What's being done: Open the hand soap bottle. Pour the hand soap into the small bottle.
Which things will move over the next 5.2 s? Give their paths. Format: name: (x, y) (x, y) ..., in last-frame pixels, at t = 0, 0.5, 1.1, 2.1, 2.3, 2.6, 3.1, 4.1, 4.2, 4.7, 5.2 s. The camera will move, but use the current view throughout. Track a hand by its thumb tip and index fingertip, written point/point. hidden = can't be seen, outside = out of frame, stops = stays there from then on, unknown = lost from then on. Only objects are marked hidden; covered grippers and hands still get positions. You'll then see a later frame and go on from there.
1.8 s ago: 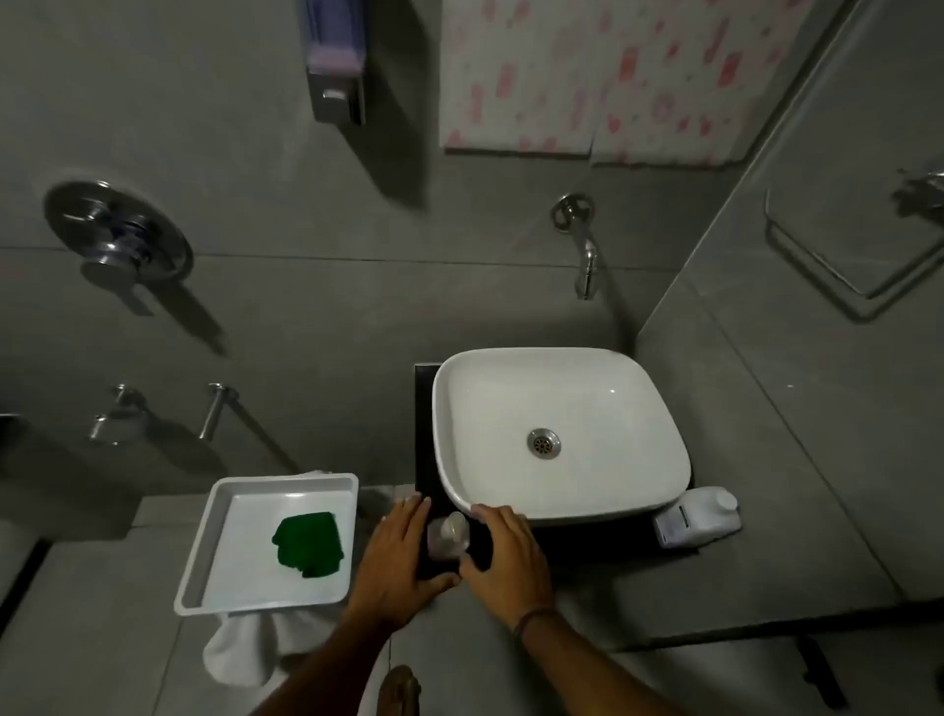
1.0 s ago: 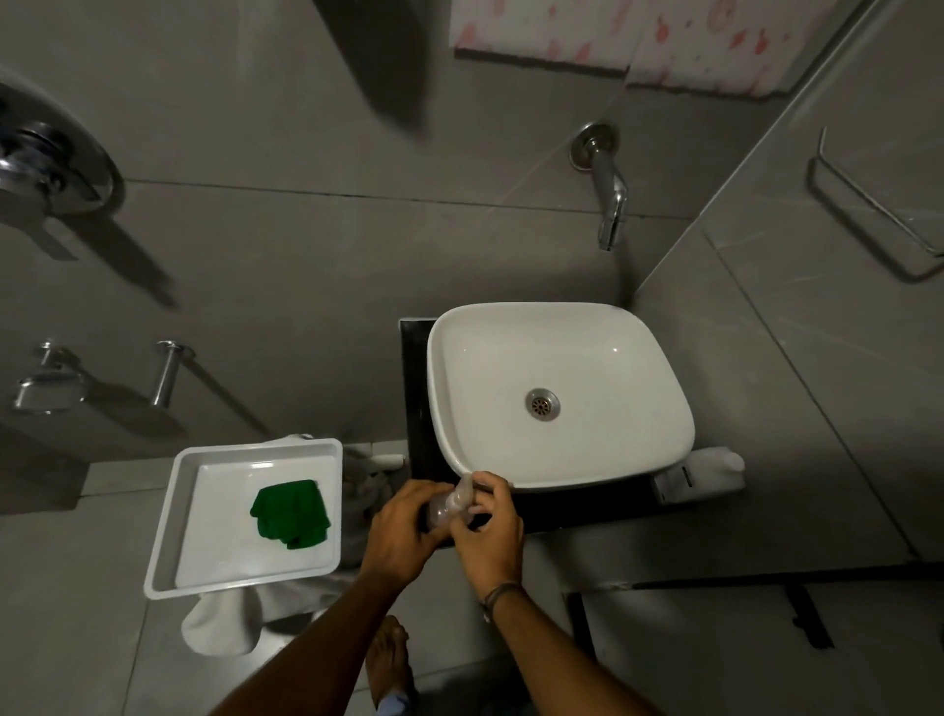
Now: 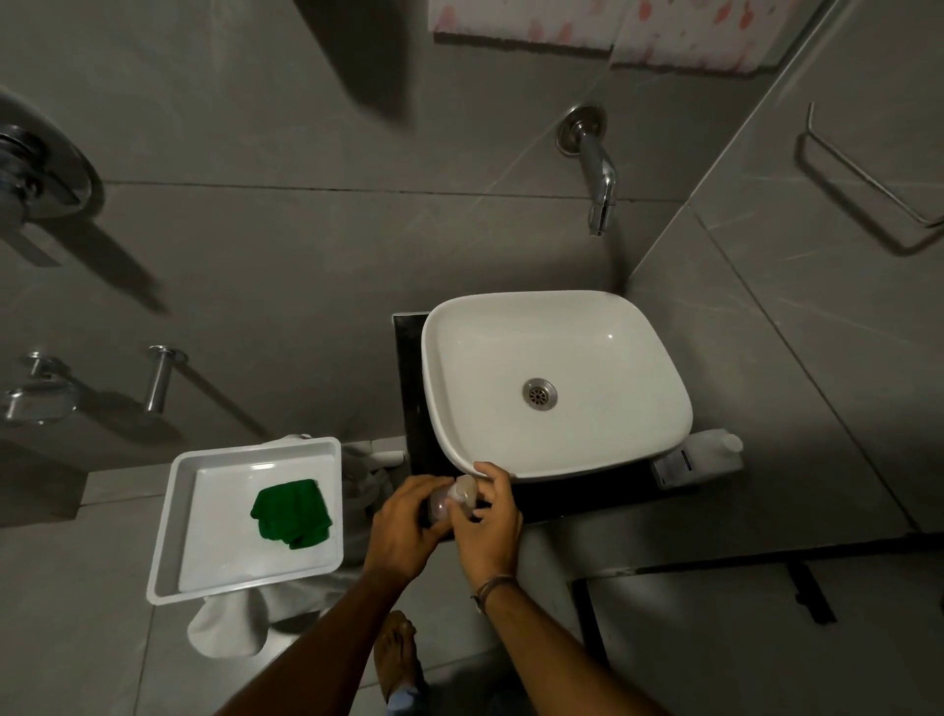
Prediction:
pump lid with tube: (465, 492) (566, 499) (535, 495) (524, 494) stops
large white soap bottle: (698, 459) (698, 459) (698, 459) (698, 459) (707, 455) (701, 455) (747, 434) (717, 391) (717, 391) (735, 388) (674, 448)
white screw cap: (732, 444) (732, 444) (732, 444) (732, 444) (734, 446) (719, 446) (825, 415) (789, 362) (791, 368) (801, 364) (699, 485)
left hand: (457, 521)/(454, 485) (456, 529)/(450, 486) (458, 530)/(445, 483) (658, 546)/(651, 498) (727, 492)/(705, 446) (747, 485)/(706, 436) (823, 466)/(777, 407) (791, 425)/(740, 351) (797, 427)/(733, 354) (826, 441)/(764, 358) (742, 494)/(713, 421)
right hand: (448, 501)/(473, 462) (555, 502)/(574, 493) (532, 484)/(536, 500) (678, 506)/(700, 503) (718, 492)/(718, 486) (725, 494)/(733, 472) (818, 405)/(827, 401) (800, 382)/(785, 337) (829, 394)/(781, 344) (816, 391)/(803, 353) (711, 503)/(712, 479)

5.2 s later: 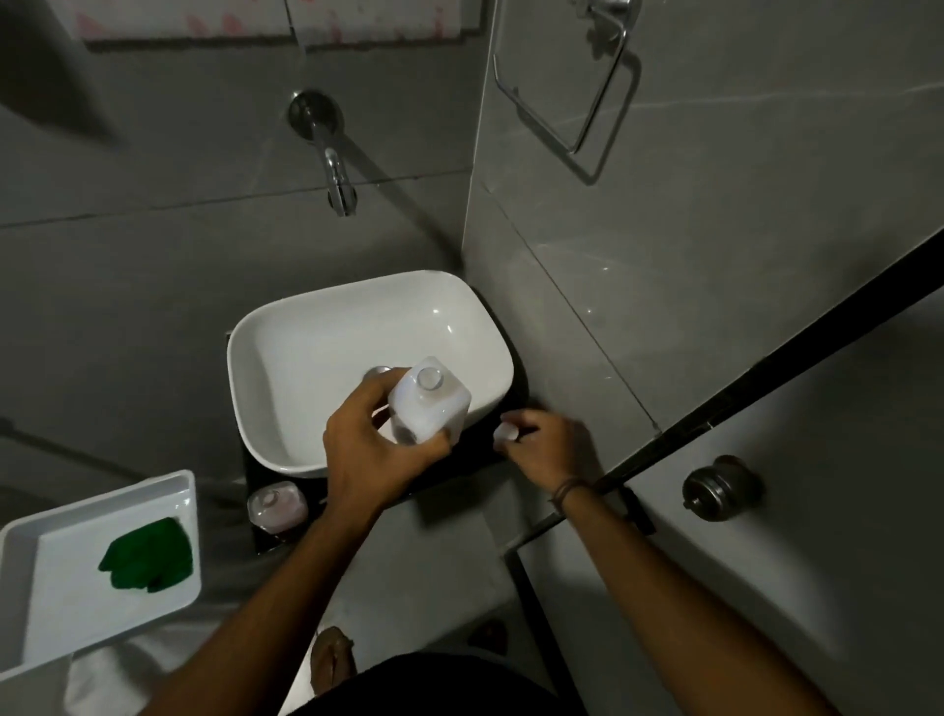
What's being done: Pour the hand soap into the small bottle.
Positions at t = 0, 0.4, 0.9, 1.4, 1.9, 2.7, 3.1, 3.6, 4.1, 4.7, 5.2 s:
small clear soap bottle: (277, 506) (277, 506) (277, 506) (277, 506) (271, 505) (176, 378) (169, 370) (172, 365) (183, 355) (202, 354) (187, 353)
large white soap bottle: (428, 404) (413, 434) (396, 440) (339, 465) (303, 467) (234, 287) (257, 279) (265, 261) (268, 248) (279, 237) (277, 228)
white screw cap: (506, 434) (458, 448) stops
left hand: (450, 433)/(419, 371) (432, 459)/(399, 403) (412, 466)/(376, 409) (215, 492)/(204, 458) (273, 530)/(258, 484) (182, 405)/(142, 346) (177, 396)/(138, 334) (173, 390)/(146, 324) (181, 382)/(164, 320) (207, 380)/(171, 318) (190, 379)/(165, 319)
right hand: (500, 448)/(504, 425) (456, 455)/(472, 438) (437, 496)/(450, 434) (302, 497)/(336, 435) (252, 496)/(300, 427) (235, 324)/(181, 245) (264, 315)/(196, 245) (264, 294)/(208, 237) (271, 274)/(209, 225) (278, 264)/(219, 213) (276, 258)/(218, 206)

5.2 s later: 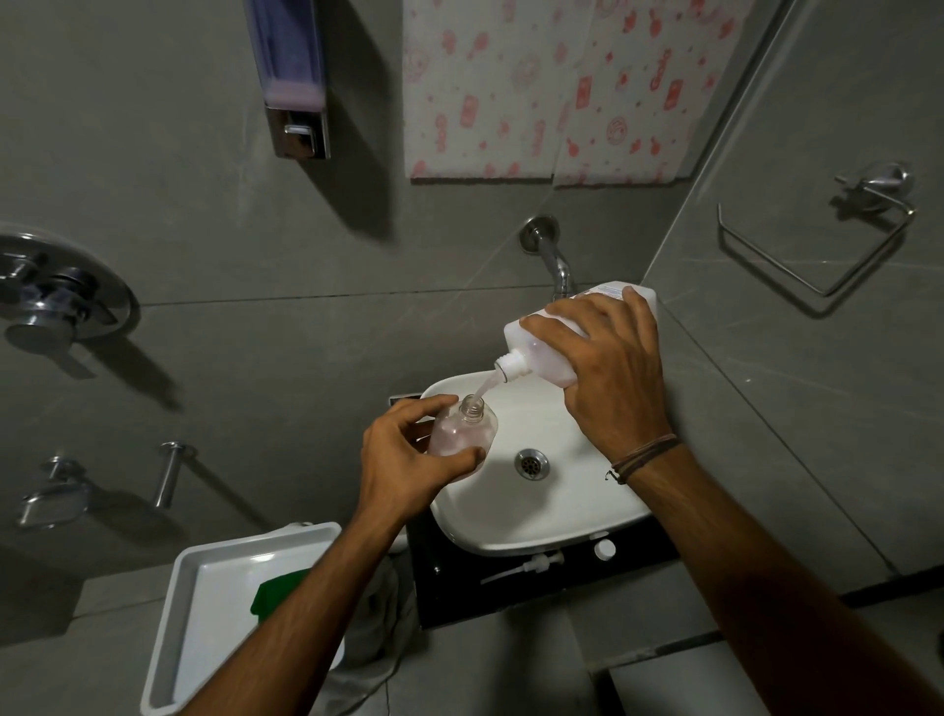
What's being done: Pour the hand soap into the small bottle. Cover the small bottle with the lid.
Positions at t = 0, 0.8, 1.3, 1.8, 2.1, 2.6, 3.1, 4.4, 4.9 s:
small clear soap bottle: (463, 430) (462, 428) (470, 428) (573, 506) (624, 548) (645, 555) (553, 568) (405, 550) (394, 537)
pump lid with tube: (534, 564) (534, 564) (534, 564) (534, 564) (534, 564) (534, 564) (534, 564) (500, 460) (421, 491)
large white soap bottle: (569, 337) (573, 331) (542, 391) (641, 525) (708, 549) (697, 514) (689, 515) stops
left hand: (483, 457)/(458, 399) (482, 456)/(460, 400) (490, 454)/(469, 397) (589, 538)/(573, 481) (639, 583)/(619, 525) (656, 592)/(645, 534) (564, 604)/(552, 548) (425, 572)/(398, 520) (418, 547)/(389, 498)
right hand: (568, 362)/(539, 317) (567, 358)/(542, 314) (548, 414)/(534, 352) (621, 537)/(662, 502) (690, 551)/(740, 538) (686, 516)/(728, 520) (612, 588)/(632, 570) (476, 478)/(493, 440) (402, 520)/(398, 481)

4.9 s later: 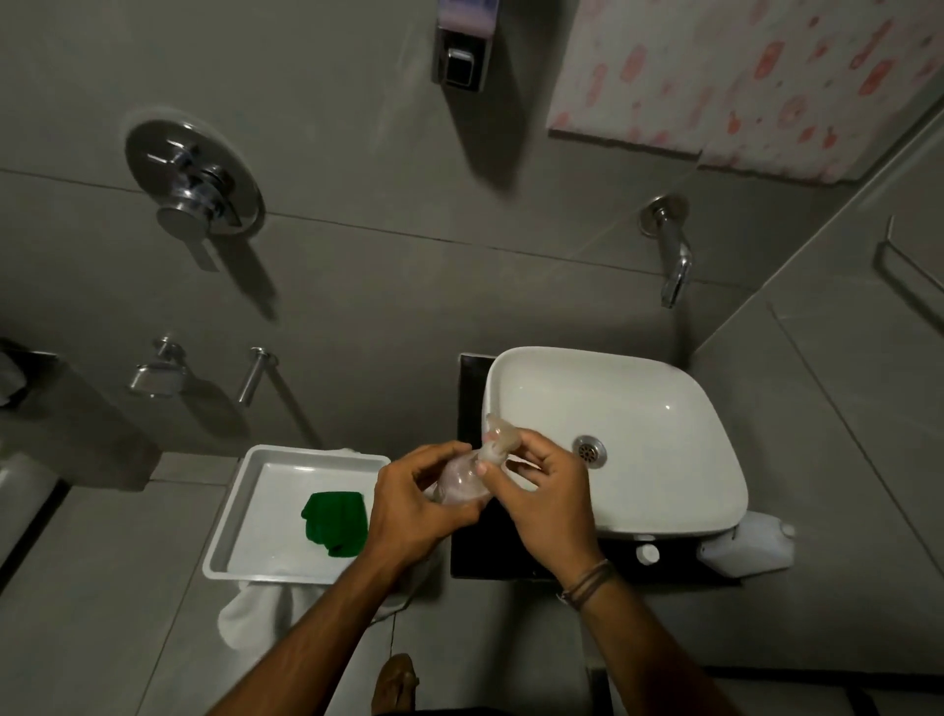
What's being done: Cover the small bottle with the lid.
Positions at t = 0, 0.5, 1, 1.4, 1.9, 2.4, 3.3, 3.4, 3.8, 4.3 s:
small clear soap bottle: (463, 480) (478, 478) (500, 494) (509, 495) (516, 503) (524, 494) (490, 529) (490, 527) (491, 527) (502, 531)
pump lid with tube: (499, 443) (504, 443) (537, 474) (541, 483) (553, 489) (537, 481) (499, 526) stops
left hand: (484, 495)/(465, 442) (496, 491)/(477, 441) (513, 510)/(496, 454) (515, 516)/(499, 458) (524, 519)/(511, 460) (532, 519)/(515, 455) (498, 559)/(487, 510) (496, 558)/(483, 510) (498, 562)/(477, 502) (572, 646)/(584, 616)
right hand: (481, 464)/(486, 426) (476, 466)/(500, 450) (494, 488)/(535, 426) (510, 512)/(534, 428) (533, 502)/(537, 461) (552, 513)/(564, 450) (497, 563)/(503, 522) (498, 561)/(504, 520) (496, 562)/(504, 521) (643, 625)/(670, 605)

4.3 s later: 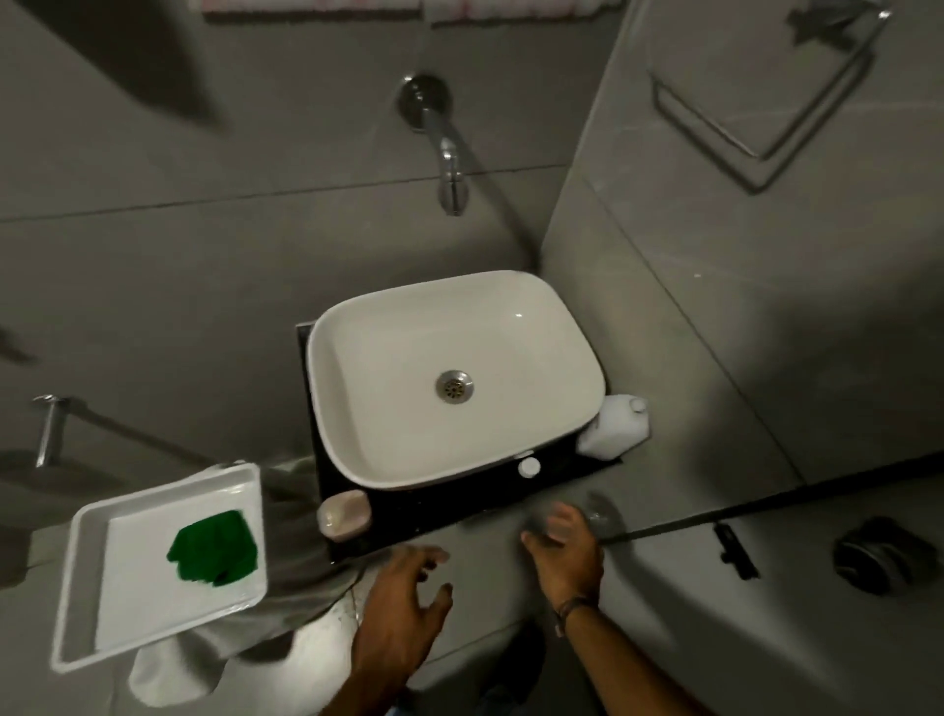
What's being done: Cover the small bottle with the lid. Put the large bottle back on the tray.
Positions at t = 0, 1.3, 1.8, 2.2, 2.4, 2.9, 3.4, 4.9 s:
large white soap bottle: (614, 427) (667, 412) (633, 395) (625, 398) (629, 399) (627, 409) (606, 424) (84, 589)
white screw cap: (529, 466) (687, 356) (672, 341) (658, 339) (672, 339) (682, 361) (626, 386) (73, 579)
left hand: (450, 596)/(453, 566) (708, 366)/(695, 339) (677, 349)/(711, 334) (697, 352)/(701, 318) (669, 338)/(690, 329) (688, 358)/(687, 341) (639, 388)/(638, 362) (58, 616)/(37, 567)
right hand: (522, 545)/(547, 514) (636, 420)/(674, 393) (602, 415)/(653, 360) (601, 422)/(636, 358) (593, 427)/(645, 365) (598, 443)/(648, 373) (604, 483)/(600, 390) (51, 618)/(75, 566)

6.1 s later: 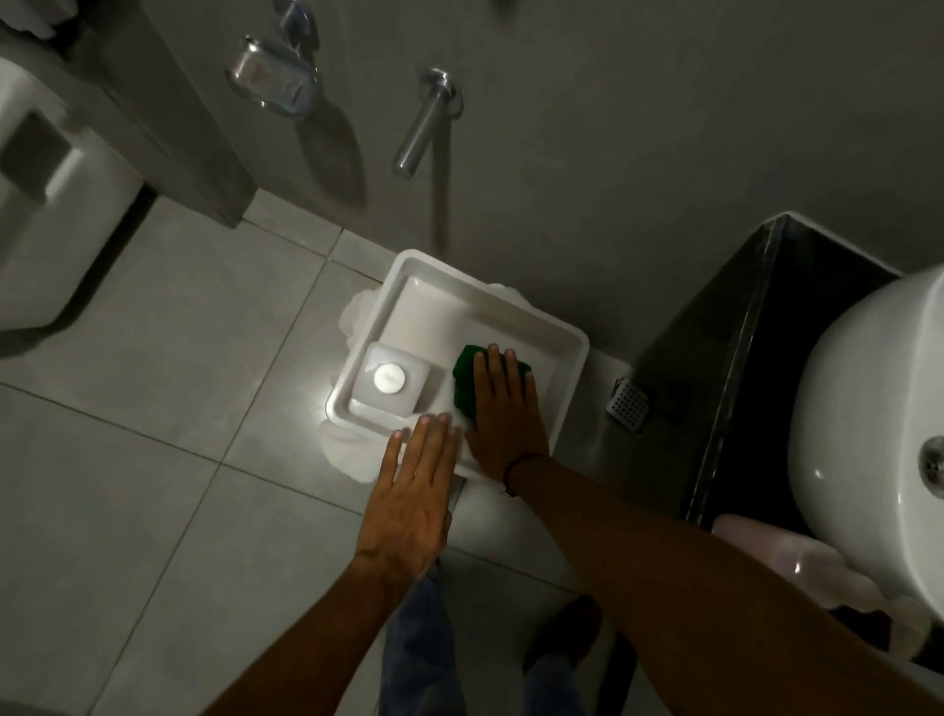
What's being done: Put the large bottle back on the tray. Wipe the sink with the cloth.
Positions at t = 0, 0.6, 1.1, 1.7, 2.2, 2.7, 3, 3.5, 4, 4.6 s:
green cloth: (481, 379) (565, 525) outside (897, 652) (910, 668) (943, 662) (917, 671) outside outside outside
left hand: (447, 501)/(445, 429) (549, 654)/(514, 573) outside outside outside outside outside outside outside outside
right hand: (458, 416)/(484, 355) (581, 550)/(571, 478) outside (903, 712)/(898, 633) (910, 714)/(903, 632) (896, 679)/(930, 616) (879, 714)/(883, 644) outside outside outside

